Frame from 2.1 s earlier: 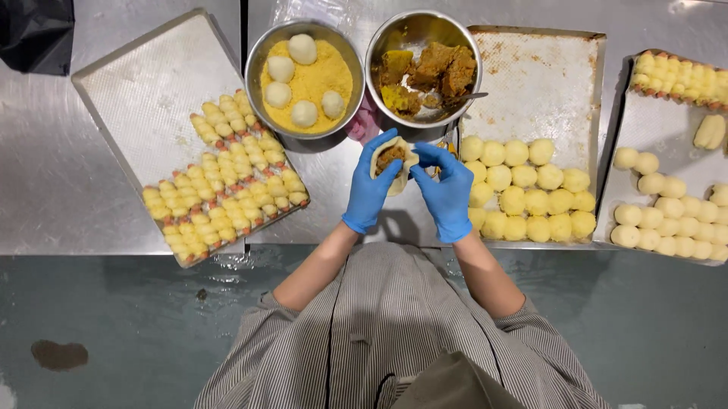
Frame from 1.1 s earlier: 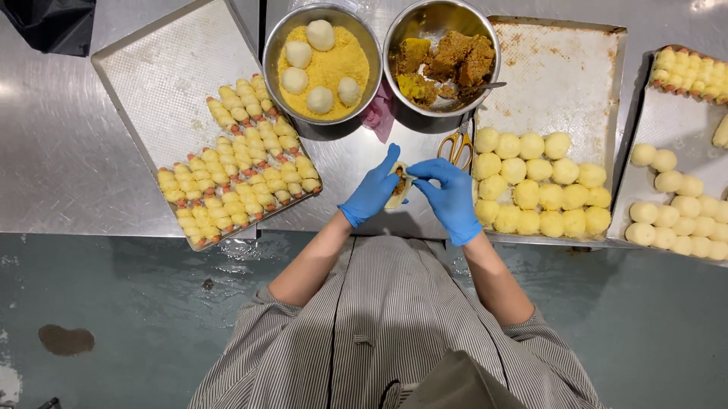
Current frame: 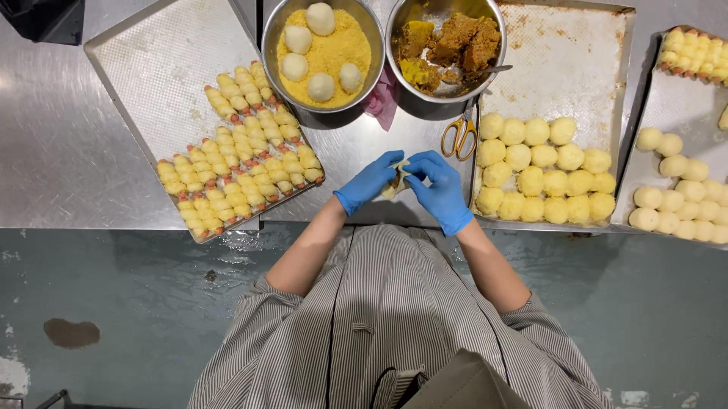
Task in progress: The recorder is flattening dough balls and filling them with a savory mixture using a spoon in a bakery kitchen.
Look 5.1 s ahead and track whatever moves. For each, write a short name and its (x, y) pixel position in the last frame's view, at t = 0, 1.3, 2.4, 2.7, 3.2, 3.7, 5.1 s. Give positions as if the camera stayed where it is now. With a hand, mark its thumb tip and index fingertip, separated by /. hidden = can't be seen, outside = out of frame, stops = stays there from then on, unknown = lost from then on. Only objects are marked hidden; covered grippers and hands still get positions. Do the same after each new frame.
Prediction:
filled dough bun: (396, 178) (401, 165) (393, 164) (394, 176) (392, 172) (398, 160) (396, 159)
left hand: (395, 169)/(402, 154) (393, 158)/(395, 151) (409, 156)/(396, 128) (396, 141)/(409, 158) (391, 135)/(403, 153) (379, 131)/(399, 140) (378, 134)/(388, 114)
right hand: (405, 179)/(405, 169) (408, 175)/(400, 164) (407, 164)/(408, 149) (402, 170)/(399, 155) (404, 172)/(391, 154) (398, 171)/(391, 148) (407, 153)/(407, 149)

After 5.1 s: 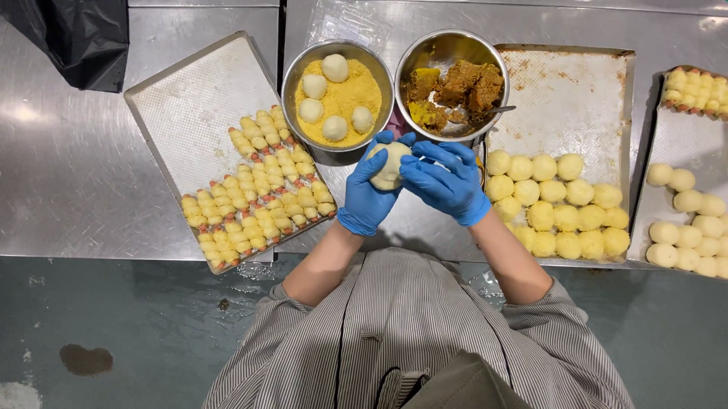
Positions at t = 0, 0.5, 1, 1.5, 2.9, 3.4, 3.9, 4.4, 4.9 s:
filled dough bun: (389, 165) (376, 166) (370, 162) (340, 112) (317, 104) stops
pale dough piece: outside outside outside outside outside (700, 250) outside (530, 207) (396, 198)
left hand: (379, 153)/(389, 137) (364, 154)/(371, 141) (363, 153)/(376, 147) (339, 114)/(341, 97) (486, 215)/(486, 209) (499, 216)/(500, 209) (488, 214)/(485, 207) (486, 212)/(483, 195) (380, 202)/(375, 190)
right hand: (405, 170)/(405, 165) (388, 197)/(383, 179) (384, 187)/(397, 155) (449, 207)/(466, 184) (644, 258)/(689, 252) (670, 255)/(669, 239) (718, 257)/outside (501, 214)/(500, 199) (394, 207)/(395, 185)

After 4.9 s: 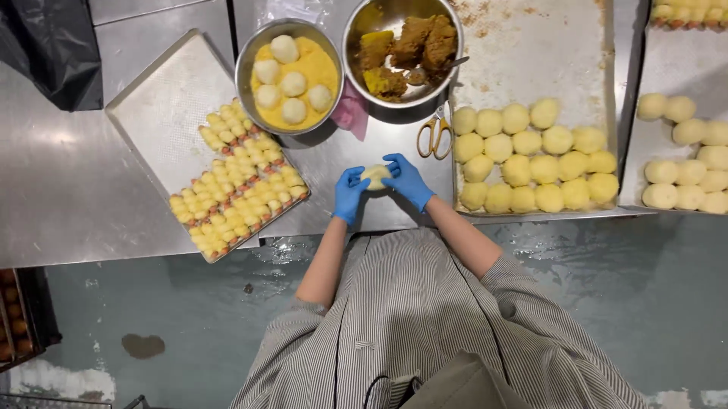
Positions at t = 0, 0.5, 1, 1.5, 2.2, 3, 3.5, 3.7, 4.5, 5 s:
pale dough piece: (377, 176) (371, 165) (368, 160) (364, 171) (364, 177) (366, 171) (367, 170) (367, 171) (361, 167) (364, 174)
left hand: (368, 180)/(363, 169) (370, 189)/(375, 175) (373, 192)/(373, 167) (366, 190)/(362, 159) (361, 193)/(363, 162) (361, 214)/(365, 194) (370, 201)/(371, 185) (366, 196)/(361, 167) (361, 194)/(359, 163) (367, 218)/(368, 194)
right hand: (382, 184)/(381, 162) (378, 187)/(376, 171) (378, 190)/(369, 171) (380, 185)/(371, 163) (378, 191)/(367, 163) (374, 219)/(371, 191) (375, 198)/(373, 176) (369, 200)/(375, 170) (364, 196)/(365, 164) (373, 225)/(371, 194)

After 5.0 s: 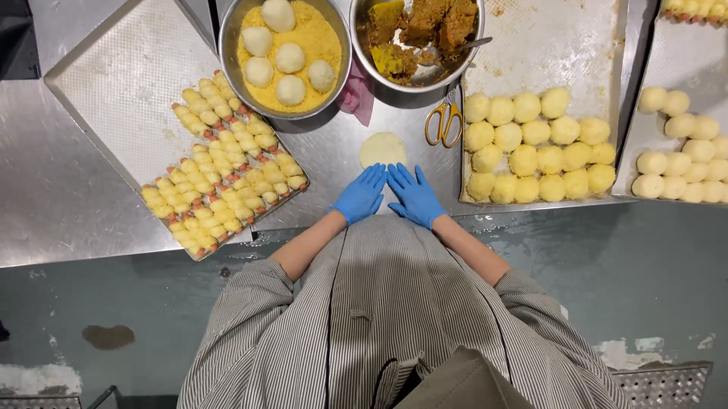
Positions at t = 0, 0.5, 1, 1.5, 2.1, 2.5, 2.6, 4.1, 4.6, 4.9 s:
pale dough piece: (382, 153) (383, 158) (379, 159) (378, 148) (400, 154) (399, 125) (398, 127) (396, 134) (396, 144) (388, 141)
left hand: (382, 200)/(383, 174) (378, 205)/(384, 180) (372, 190)/(371, 184) (373, 142)/(372, 134) (394, 155)/(391, 147) (388, 111)/(387, 111) (381, 107)/(380, 109) (392, 137)/(381, 125) (386, 124)/(380, 120) (378, 120)/(375, 117)
right hand: (390, 208)/(387, 174) (386, 182)/(391, 147) (368, 169)/(369, 135) (376, 158)/(377, 123) (398, 153)/(407, 120) (414, 114)/(405, 117) (420, 110)/(411, 113) (433, 113)/(423, 104) (414, 113)/(424, 130) (414, 127)/(401, 126)

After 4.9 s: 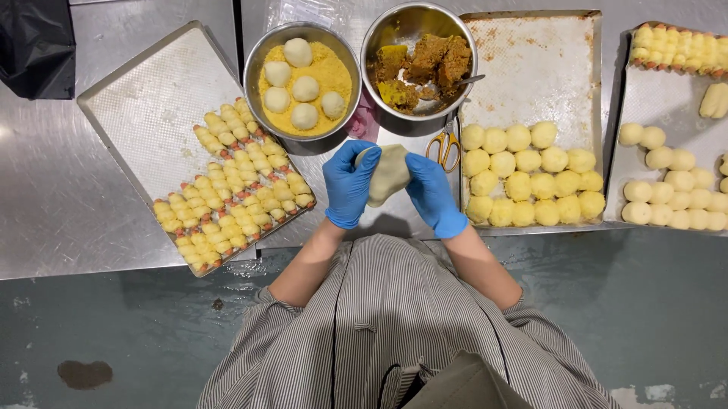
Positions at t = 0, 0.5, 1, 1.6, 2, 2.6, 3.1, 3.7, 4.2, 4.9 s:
pale dough piece: (387, 173) (400, 191) (413, 171) (375, 170) (350, 168) (348, 165) (344, 165) stops
metal spoon: (465, 82) (465, 82) (465, 82) (465, 82) (434, 91) (434, 70) (434, 96) (417, 94) (418, 105) (426, 111)
left hand: (379, 152)/(376, 150) (386, 167)/(386, 158) (404, 185)/(414, 166) (361, 181)/(375, 161) (338, 181)/(348, 164) (335, 178)/(349, 159) (330, 179)/(342, 159) (327, 180)/(339, 160) stops
right hand: (410, 162)/(398, 160) (409, 175)/(406, 173) (423, 145)/(425, 133) (421, 106)/(440, 71) (442, 114)/(448, 110) (462, 108)/(458, 99) (452, 123)/(448, 115) (438, 115)/(431, 107) (433, 119)/(436, 122) (449, 126)/(444, 124)

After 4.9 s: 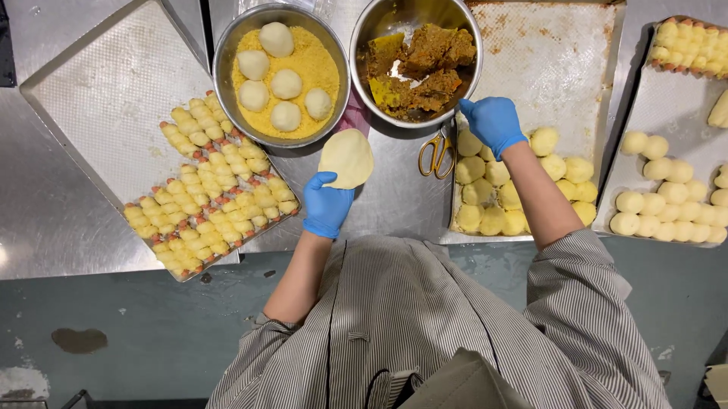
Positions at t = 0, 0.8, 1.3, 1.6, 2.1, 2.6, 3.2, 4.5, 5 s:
pale dough piece: (346, 159) (350, 159) (401, 111) (401, 112) (380, 116) (354, 128) (347, 138) (382, 126) (387, 123)
metal spoon: (452, 107) (435, 126) (416, 115) (426, 111) (452, 110) (441, 131) (430, 136) (398, 128) (426, 124)
left hand: (331, 177)/(342, 151) (330, 172)/(345, 152) (375, 114)/(392, 96) (373, 114)/(389, 96) (357, 121)/(372, 101) (331, 134)/(344, 116) (327, 142)/(339, 124) (363, 131)/(377, 108) (366, 128)/(375, 104)
right hand: (467, 109)/(462, 105) (451, 123)/(447, 124) (436, 145)/(433, 129) (443, 142)/(442, 125) (464, 125)/(465, 113) (453, 138)/(453, 136) (443, 135)/(441, 135) (420, 154)/(420, 137) (435, 151)/(436, 133)

